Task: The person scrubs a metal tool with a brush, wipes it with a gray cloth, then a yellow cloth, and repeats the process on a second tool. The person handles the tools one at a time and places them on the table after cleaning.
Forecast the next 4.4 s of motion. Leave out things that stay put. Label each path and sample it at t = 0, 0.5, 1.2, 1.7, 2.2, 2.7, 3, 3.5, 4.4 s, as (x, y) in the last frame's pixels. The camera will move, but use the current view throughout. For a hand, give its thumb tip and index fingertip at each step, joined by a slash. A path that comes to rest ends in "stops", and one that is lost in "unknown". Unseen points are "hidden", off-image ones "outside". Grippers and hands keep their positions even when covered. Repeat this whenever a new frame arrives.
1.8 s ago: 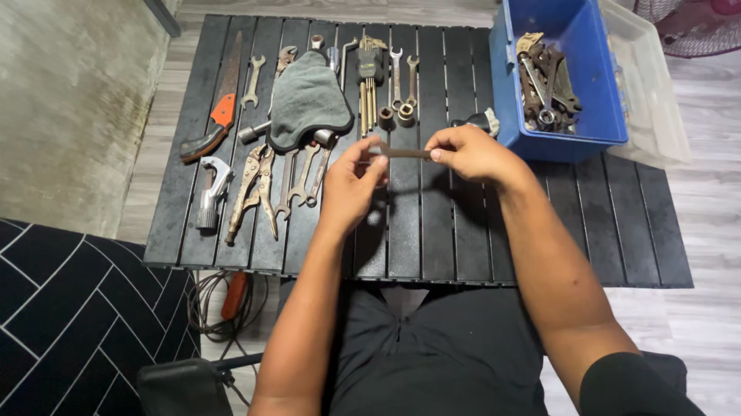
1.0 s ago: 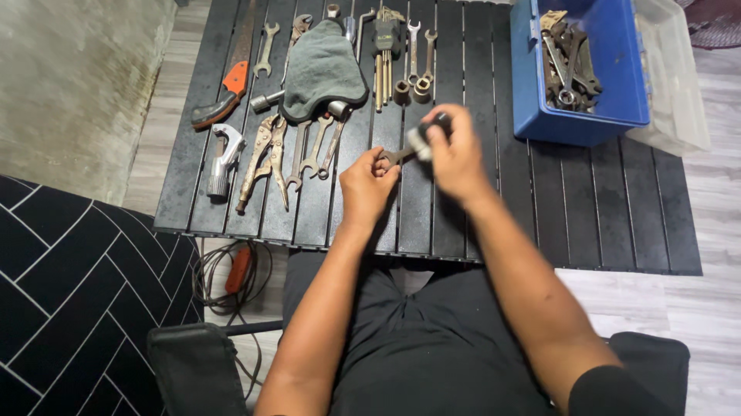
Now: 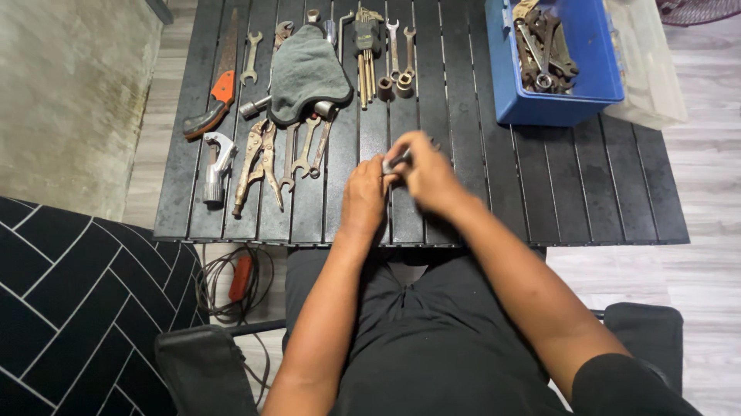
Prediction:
black-handled brush with pale bristles: (398, 161) (436, 140) (414, 147) (424, 134) (392, 159) (402, 154) (418, 138) (396, 156) (427, 131)
right hand: (407, 159)/(406, 141) (435, 143)/(435, 127) (433, 149)/(422, 136) (425, 146)/(415, 133) (408, 157)/(402, 146) (418, 150)/(413, 138) (429, 142)/(429, 128) (414, 155)/(404, 142) (433, 138)/(424, 124)

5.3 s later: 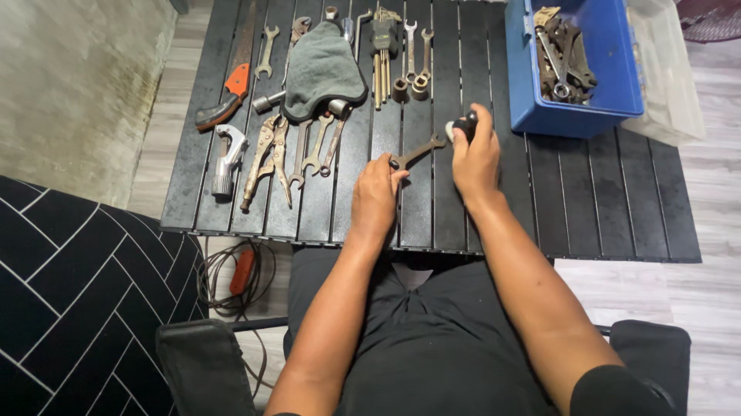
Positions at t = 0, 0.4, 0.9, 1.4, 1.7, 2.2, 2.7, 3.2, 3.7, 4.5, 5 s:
black-handled brush with pale bristles: (461, 126) (455, 128) (407, 156) (412, 153) (404, 160) (409, 158) (435, 140) (462, 131) (433, 133) (446, 126) (420, 138)
right hand: (448, 133)/(462, 109) (444, 135)/(463, 110) (415, 156)/(426, 126) (427, 151)/(425, 136) (420, 161)/(420, 145) (429, 157)/(425, 141) (449, 144)/(445, 125) (456, 135)/(461, 121) (437, 139)/(445, 124) (446, 129)/(448, 112) (419, 146)/(430, 127)

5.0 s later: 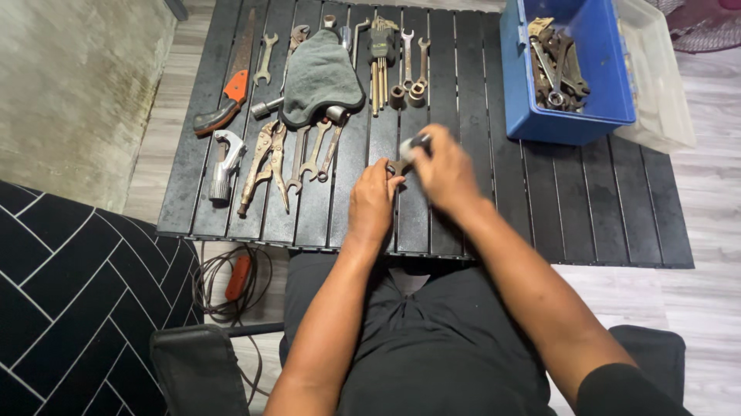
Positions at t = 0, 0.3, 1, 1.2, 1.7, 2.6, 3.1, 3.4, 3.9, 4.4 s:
rusty open-end wrench: (409, 161) (412, 157) (409, 150) (416, 137) (410, 148) (408, 159) stops
black-handled brush with pale bristles: (415, 146) (444, 133) (423, 167) (426, 161) (435, 159) (440, 135) (409, 152) (441, 133) (427, 133) (412, 145)
left hand: (402, 178)/(385, 159) (400, 178)/(384, 161) (420, 156)/(406, 135) (420, 146)/(415, 123) (395, 170)/(397, 168) (395, 177)/(389, 165) (396, 182)/(389, 165) (396, 183)/(387, 166) stops
right hand: (414, 153)/(425, 135) (437, 142)/(445, 126) (415, 169)/(410, 145) (419, 147)/(417, 140) (432, 140)/(433, 135) (438, 138)/(438, 127) (421, 153)/(419, 143) (436, 134)/(435, 123) (437, 136)/(431, 123) (428, 141)/(424, 129)

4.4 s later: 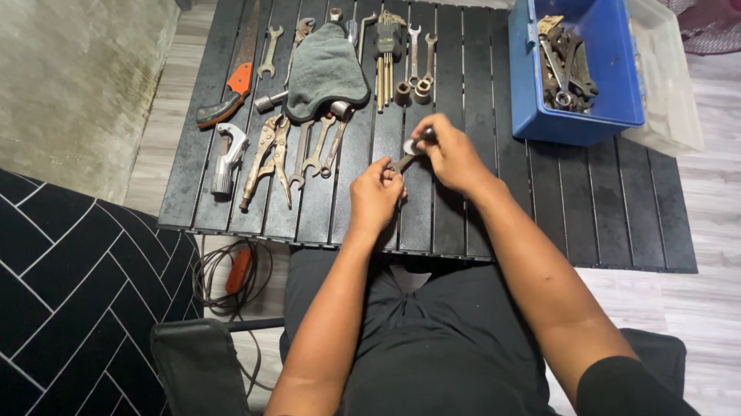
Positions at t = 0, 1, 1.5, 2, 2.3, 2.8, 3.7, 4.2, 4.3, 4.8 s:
black-handled brush with pale bristles: (419, 141) (428, 132) (394, 164) (422, 142) (406, 153) (423, 140) (411, 152) (420, 140) (436, 125) (399, 158)
right hand: (435, 137)/(431, 125) (433, 140)/(429, 128) (413, 158)/(405, 148) (436, 141)/(429, 130) (419, 147)/(419, 136) (422, 143)/(424, 129) (418, 150)/(422, 138) (432, 141)/(426, 128) (440, 136)/(433, 122) (416, 156)/(409, 147)

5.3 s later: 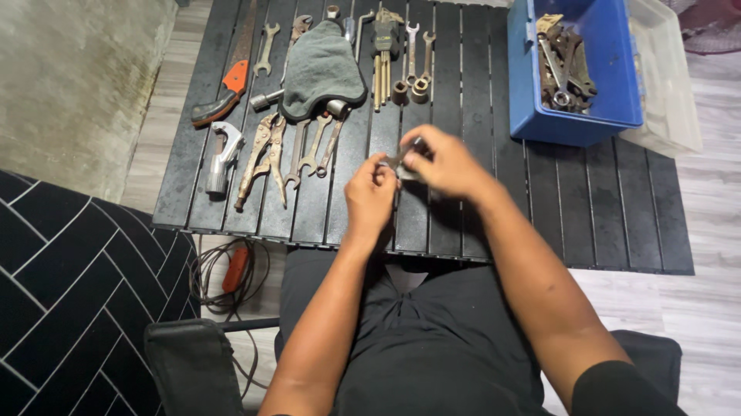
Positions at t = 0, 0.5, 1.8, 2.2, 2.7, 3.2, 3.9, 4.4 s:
rusty open-end wrench: (399, 157) (417, 114) (404, 164) (403, 165) (402, 165) (404, 160) stops
black-handled brush with pale bristles: (411, 159) (424, 161) (427, 136) (419, 140) (412, 149) (442, 129) (435, 125) (429, 129)
left hand: (389, 169)/(385, 153) (414, 126)/(411, 87) (393, 171)/(392, 169) (393, 171)/(391, 167) (393, 172)/(392, 168) (392, 174)/(386, 161) (390, 175)/(386, 168) (390, 173)/(385, 168)
right hand: (409, 161)/(407, 145) (417, 139)/(411, 136) (429, 143)/(438, 121) (423, 144)/(430, 128) (426, 146)/(423, 130) (438, 136)/(444, 118) (432, 133)/(432, 119) (424, 136)/(433, 119)

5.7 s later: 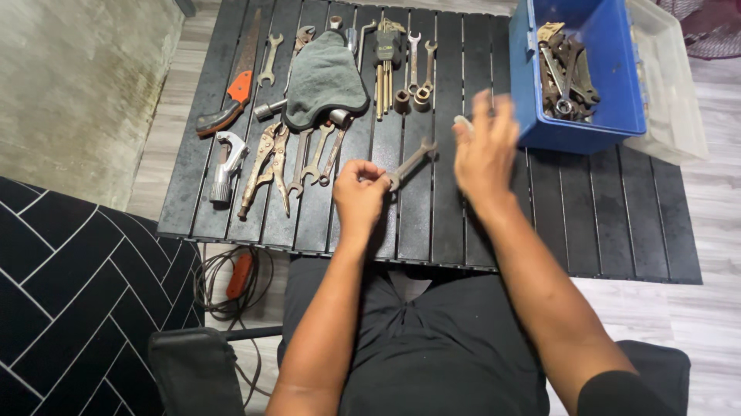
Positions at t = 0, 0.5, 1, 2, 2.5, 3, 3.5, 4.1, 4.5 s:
rusty open-end wrench: (411, 164) (426, 163) (416, 166) (439, 177) (417, 170) (431, 173) (432, 173) hidden hidden
gray cloth: (324, 81) (325, 81) (357, 63) (396, 143) (384, 133) (381, 139) (392, 140) (391, 143) (406, 148)
left hand: (387, 177)/(377, 171) (386, 119)/(368, 94) (353, 90)/(354, 82) (422, 193)/(428, 157) (403, 176)/(404, 157) (404, 186)/(413, 154) (406, 194)/(419, 161) (417, 194)/(426, 156) (426, 196)/(435, 161)
right hand: (457, 128)/(485, 101) (451, 162)/(455, 154) (436, 185)/(434, 165) (431, 187)/(431, 165) (431, 190)/(434, 169) (430, 186)/(432, 166) (433, 184)/(434, 165) (432, 176)/(435, 161) (435, 176)/(434, 158)

